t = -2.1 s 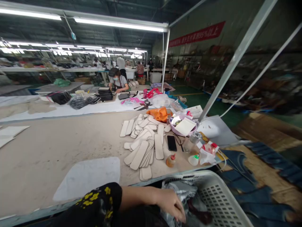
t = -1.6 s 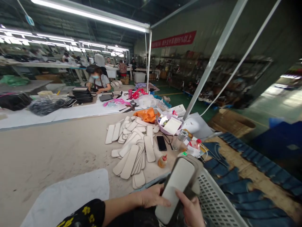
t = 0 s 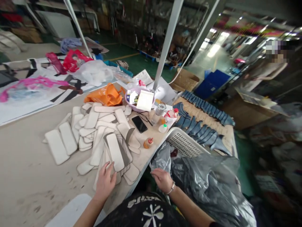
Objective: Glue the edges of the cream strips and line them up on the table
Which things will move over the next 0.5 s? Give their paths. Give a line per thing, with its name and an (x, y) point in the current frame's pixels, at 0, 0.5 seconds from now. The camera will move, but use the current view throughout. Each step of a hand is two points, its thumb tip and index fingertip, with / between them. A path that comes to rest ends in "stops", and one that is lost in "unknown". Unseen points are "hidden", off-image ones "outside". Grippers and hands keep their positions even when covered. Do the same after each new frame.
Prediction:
grey plastic bag: (201, 180) (217, 181)
left hand: (115, 172)/(114, 164) (163, 166)/(156, 158)
right hand: (155, 175)/(150, 174) (162, 178)/(159, 177)

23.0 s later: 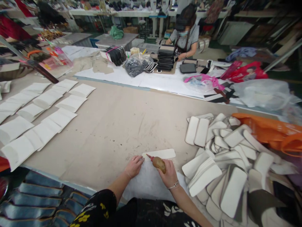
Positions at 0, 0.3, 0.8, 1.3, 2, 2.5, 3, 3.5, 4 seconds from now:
glue bottle with red nozzle: (159, 163) (167, 163) (182, 163) (172, 166) (157, 167) (175, 168) (181, 169) (177, 169) (163, 165)
right hand: (159, 168)/(161, 161) (167, 168)/(170, 161) (181, 165)/(187, 161) (171, 169)/(178, 163) (156, 171)/(161, 163) (174, 172)/(180, 166) (179, 172)/(186, 167) (176, 173)/(181, 166) (164, 170)/(168, 163)

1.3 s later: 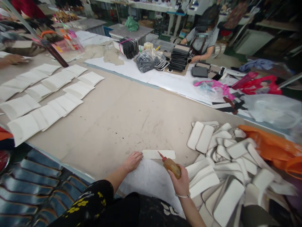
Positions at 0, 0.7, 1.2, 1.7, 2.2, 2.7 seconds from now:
glue bottle with red nozzle: (171, 166) (156, 165) (174, 169) (180, 171) (176, 171) (163, 164)
right hand: (170, 170)/(177, 165) (155, 169)/(160, 162) (172, 173)/(178, 168) (177, 174)/(184, 170) (174, 174)/(180, 169) (163, 169)/(168, 163)

